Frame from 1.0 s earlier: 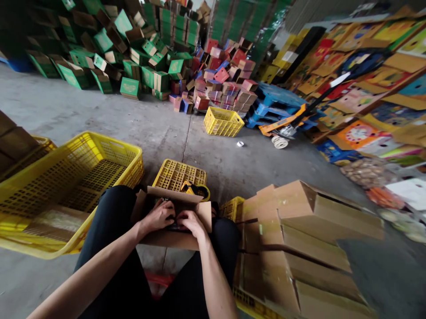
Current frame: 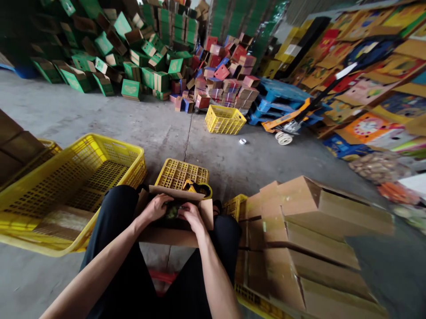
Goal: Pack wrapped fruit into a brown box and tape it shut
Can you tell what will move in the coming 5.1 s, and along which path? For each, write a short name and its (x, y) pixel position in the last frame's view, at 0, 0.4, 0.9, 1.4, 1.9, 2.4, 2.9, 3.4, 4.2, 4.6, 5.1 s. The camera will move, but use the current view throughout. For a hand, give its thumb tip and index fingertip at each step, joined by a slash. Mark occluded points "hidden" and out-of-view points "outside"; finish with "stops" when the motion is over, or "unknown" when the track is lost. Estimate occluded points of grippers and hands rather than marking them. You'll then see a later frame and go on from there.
green fruit in clear wrapper: (172, 211) (168, 211) (175, 210) (180, 208) (179, 207) (177, 208) (177, 207) (189, 205) hidden hidden hidden
left hand: (162, 207)/(173, 201) (166, 199)/(173, 197) (168, 217)/(174, 203) (167, 216)/(172, 203) (176, 214)/(180, 197) (171, 205)/(172, 206) (174, 203)/(172, 204) (180, 204)/(182, 207) (181, 220)/(182, 214) (179, 218)/(187, 216) (169, 209)/(167, 206)
right hand: (177, 207)/(179, 207) (179, 211)/(176, 206) (175, 212)/(177, 207) (189, 210)/(185, 210) (185, 214)/(183, 215) (198, 210)/(191, 206) (186, 219)/(184, 215) (188, 207)/(190, 200) (194, 207)/(192, 204) (189, 217)/(184, 206) (186, 213)/(182, 212)

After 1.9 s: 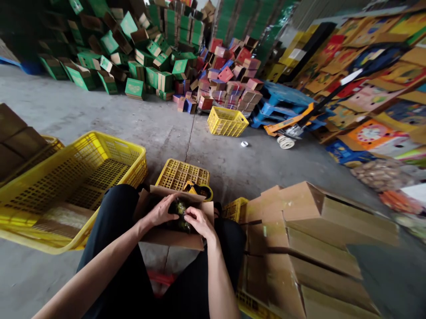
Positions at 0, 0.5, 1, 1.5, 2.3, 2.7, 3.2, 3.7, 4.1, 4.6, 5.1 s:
green fruit in clear wrapper: (180, 209) (177, 210) (177, 208) (190, 207) hidden hidden hidden hidden hidden hidden hidden
left hand: (176, 216)/(180, 198) (172, 207)/(172, 207) (174, 204)/(172, 205) (180, 206)/(182, 209) (181, 222)/(182, 215) (179, 220)/(187, 218) (169, 210)/(167, 207) (167, 206)/(166, 199) (170, 206)/(168, 200) (174, 206)/(173, 202) (172, 204)/(172, 201)
right hand: (186, 216)/(183, 217) (198, 212)/(191, 208) (186, 221)/(184, 217) (188, 209)/(191, 202) (194, 209)/(192, 206) (190, 219)/(184, 207) (186, 215)/(182, 214) (180, 215)/(176, 212) (197, 213)/(194, 211) (183, 218)/(179, 211) (173, 221)/(169, 221)

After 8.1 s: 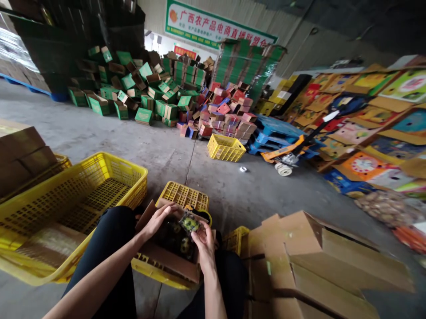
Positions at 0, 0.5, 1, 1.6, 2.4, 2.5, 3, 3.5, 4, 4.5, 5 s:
green fruit in clear wrapper: (190, 223) (179, 226) (180, 229) (179, 228) (180, 227) (180, 227) (182, 226) (182, 227) (182, 226) (180, 226) (180, 230)
left hand: (171, 208)/(176, 204) (172, 220)/(174, 217) (172, 221)/(171, 224) (171, 219)/(167, 225) (169, 218)/(167, 223) (170, 218)/(167, 223) (172, 221)/(170, 226) (172, 222)/(169, 226) (168, 214)/(172, 222) (172, 226)/(171, 216) (172, 224)/(172, 223)
right hand: (193, 231)/(200, 221) (185, 233)/(191, 217) (191, 227)/(189, 224) (192, 228)/(190, 225) (192, 228)/(190, 229) (192, 228)/(190, 230) (194, 227)/(191, 227) (192, 228)/(192, 228) (193, 228)/(192, 227) (197, 226)/(193, 226) (192, 229)/(193, 221)

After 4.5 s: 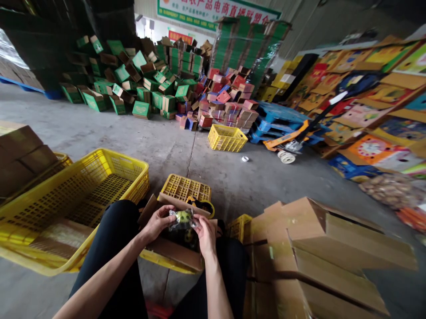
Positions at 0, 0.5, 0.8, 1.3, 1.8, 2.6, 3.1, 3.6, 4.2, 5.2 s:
left hand: (175, 217)/(174, 208) (175, 215)/(175, 214) (175, 215)/(173, 216) (175, 212)/(173, 215) (177, 218)/(177, 211) (177, 227)/(176, 201) (176, 218)/(174, 204) (176, 219)/(177, 207) (179, 224)/(182, 214) (177, 218)/(181, 223)
right hand: (199, 216)/(196, 216) (195, 219)/(196, 211) (194, 218)/(194, 215) (198, 216)/(198, 216) (194, 219)/(193, 218) (192, 221)/(193, 218) (189, 221)/(189, 214) (191, 220)/(190, 219) (186, 223)/(186, 220) (193, 217)/(192, 215)

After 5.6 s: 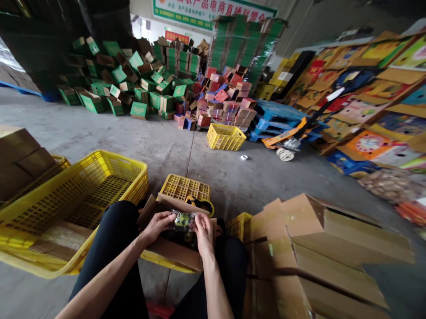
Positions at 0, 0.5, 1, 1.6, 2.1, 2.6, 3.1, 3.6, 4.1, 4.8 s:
green fruit in clear wrapper: (183, 221) (182, 222) (181, 223) (178, 216) (181, 220) (180, 221) (179, 220) (175, 215) (164, 212) hidden
left hand: (175, 215)/(178, 218) (175, 214)/(179, 214) (175, 215)/(179, 214) (177, 220)/(179, 217) (172, 210)/(177, 213) (175, 215)/(172, 220) (173, 211)/(169, 221) (176, 218)/(175, 207) (167, 209)/(164, 202) (166, 217)/(165, 220)
right hand: (196, 216)/(195, 213) (193, 217)/(192, 214) (193, 217)/(191, 213) (188, 220)/(187, 213) (191, 217)/(190, 214) (191, 216)/(189, 214) (192, 216)/(189, 215) (192, 216)/(187, 214) (176, 226)/(170, 223) (187, 227)/(183, 232)

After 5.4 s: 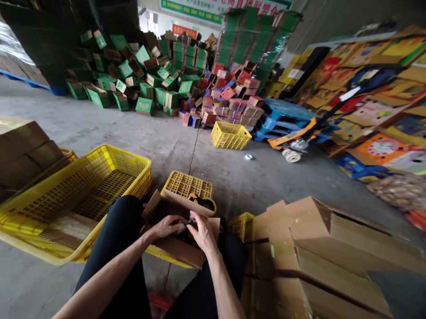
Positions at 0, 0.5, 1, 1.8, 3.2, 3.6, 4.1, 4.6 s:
green fruit in clear wrapper: (188, 223) (177, 213) (185, 217) (186, 217) (183, 220) (184, 219) (188, 215) (186, 219)
left hand: (184, 224)/(186, 220) (176, 205)/(180, 209) (182, 218)/(182, 215) (183, 225)/(183, 206) (185, 232)/(187, 216) (185, 227)/(184, 222) (174, 205)/(183, 210) (179, 212)/(181, 212)
right hand: (193, 222)/(189, 215) (189, 217)/(186, 221) (195, 215)/(193, 213) (194, 216)/(195, 218) (195, 217)/(193, 215) (195, 218)/(195, 212) (197, 219)/(199, 219) (198, 218)/(197, 212)

